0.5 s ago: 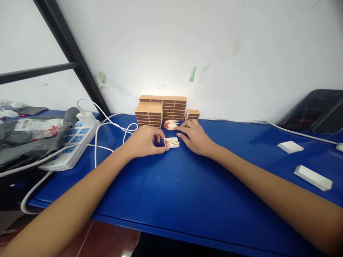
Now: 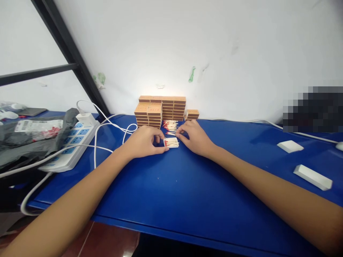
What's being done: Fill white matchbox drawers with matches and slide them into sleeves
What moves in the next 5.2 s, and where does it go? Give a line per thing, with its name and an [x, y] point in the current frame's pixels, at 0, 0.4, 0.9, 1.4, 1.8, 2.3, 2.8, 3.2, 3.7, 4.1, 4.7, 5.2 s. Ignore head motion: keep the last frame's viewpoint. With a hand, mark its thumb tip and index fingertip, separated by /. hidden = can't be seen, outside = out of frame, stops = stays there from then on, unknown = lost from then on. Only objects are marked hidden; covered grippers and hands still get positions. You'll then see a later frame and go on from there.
white matchbox drawer: [171, 143] [173, 145] [172, 144] [172, 145] [172, 145] [172, 145] [174, 150] [173, 153] [173, 150] [172, 148] [168, 141] [171, 142]
red-tipped match: [171, 133] [172, 135] [172, 138] [177, 137] [175, 140] [173, 142] hidden hidden hidden hidden hidden hidden
left hand: [168, 150]/[164, 143] [169, 152]/[165, 145] [168, 152]/[164, 145] [169, 153]/[164, 146] [169, 153]/[164, 146] [169, 152]/[165, 145] [170, 157]/[167, 149] [169, 160]/[166, 153] [169, 157]/[166, 150] [169, 154]/[165, 146] [166, 148]/[161, 142] [167, 150]/[163, 142]
right hand: [177, 134]/[178, 136] [176, 135]/[177, 138] [177, 135]/[178, 139] [182, 134]/[183, 137] [179, 138]/[181, 140] [175, 140]/[177, 143] [174, 135]/[175, 138] [171, 139]/[174, 142] [171, 136]/[174, 139] [171, 137]/[175, 138] [174, 136]/[177, 139] [176, 132]/[176, 134]

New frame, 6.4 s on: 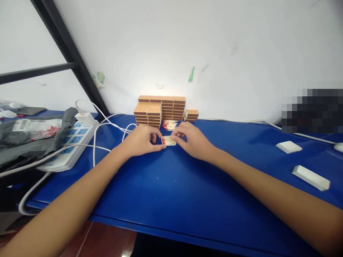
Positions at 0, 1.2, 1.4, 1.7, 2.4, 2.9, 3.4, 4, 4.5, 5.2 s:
red-tipped match: hidden hidden hidden hidden hidden hidden [172, 133] [172, 133] [169, 139] hidden
right hand: [173, 135]/[173, 139] [176, 133]/[178, 135] [175, 135]/[176, 136] [176, 134]/[177, 137] [178, 131]/[178, 132] [175, 131]/[172, 130] [176, 132]/[176, 134] [176, 132]/[177, 135] [172, 138]/[173, 142] [172, 139]/[172, 141]

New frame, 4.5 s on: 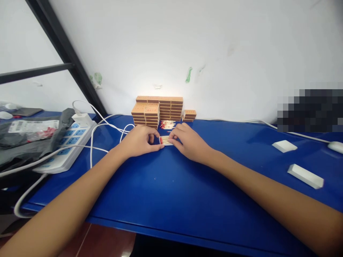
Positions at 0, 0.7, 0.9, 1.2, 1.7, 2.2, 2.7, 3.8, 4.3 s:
white matchbox drawer: [166, 141] [168, 145] [168, 145] [168, 145] [168, 144] [168, 145] [168, 140] [174, 140] [170, 137]
orange matchbox sleeve: [190, 112] [190, 112] [190, 112] [190, 112] [190, 112] [190, 112] [191, 111] [189, 140] [179, 135]
left hand: [164, 147]/[160, 141] [165, 150]/[162, 145] [165, 150]/[162, 145] [166, 151]/[161, 146] [166, 150]/[161, 146] [165, 150]/[161, 144] [166, 147]/[160, 141] [172, 148]/[168, 138] [175, 145]/[169, 135]
right hand: [170, 139]/[171, 142] [170, 139]/[170, 141] [170, 139]/[171, 142] [169, 140]/[170, 142] [169, 141]/[170, 142] [181, 124]/[181, 126] [192, 108]/[199, 113] [191, 131]/[193, 141] [184, 143]/[176, 131]

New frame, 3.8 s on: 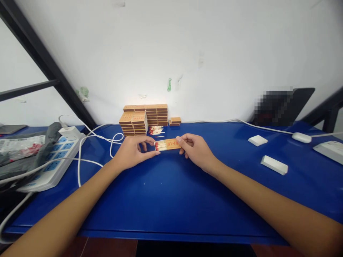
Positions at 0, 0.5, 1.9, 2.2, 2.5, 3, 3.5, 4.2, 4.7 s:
orange matchbox sleeve: [173, 144] [163, 141] [127, 109] [127, 110] stops
white matchbox drawer: [258, 141] [258, 141] [258, 141] [258, 141] [258, 141] [244, 137] [166, 150] [161, 148] [161, 148]
left hand: [159, 153]/[155, 145] [161, 151]/[155, 142] [128, 111]/[119, 109] [128, 112]/[119, 110] [124, 108]/[114, 103] [164, 146]/[165, 141] [166, 154]/[164, 150] [161, 156]/[154, 150] [159, 155]/[156, 149]
right hand: [174, 136]/[178, 145] [168, 148]/[162, 137] [173, 144]/[168, 139] [173, 145]/[169, 140] [192, 131]/[192, 132] [234, 136]/[246, 139] [162, 143]/[167, 142] [157, 135]/[158, 136] [159, 135]/[160, 136]

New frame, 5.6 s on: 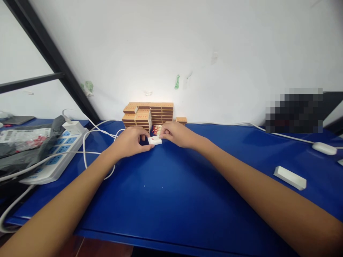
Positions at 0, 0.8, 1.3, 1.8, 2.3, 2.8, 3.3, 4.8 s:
right hand: [160, 137]/[163, 139] [165, 134]/[165, 136] [164, 133]/[165, 135] [167, 130]/[168, 131] [164, 134]/[165, 137] [163, 135]/[162, 135] [160, 135]/[161, 138] [164, 135]/[165, 136]

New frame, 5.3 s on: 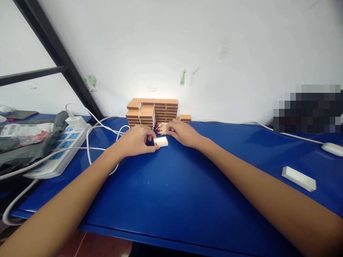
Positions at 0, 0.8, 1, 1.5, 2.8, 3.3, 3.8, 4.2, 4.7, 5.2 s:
right hand: [168, 132]/[168, 133] [164, 136]/[164, 139] [166, 129]/[167, 132] [167, 132]/[169, 134] [164, 136]/[166, 138] [163, 136]/[165, 138] [160, 137]/[163, 140] [168, 132]/[171, 133] stops

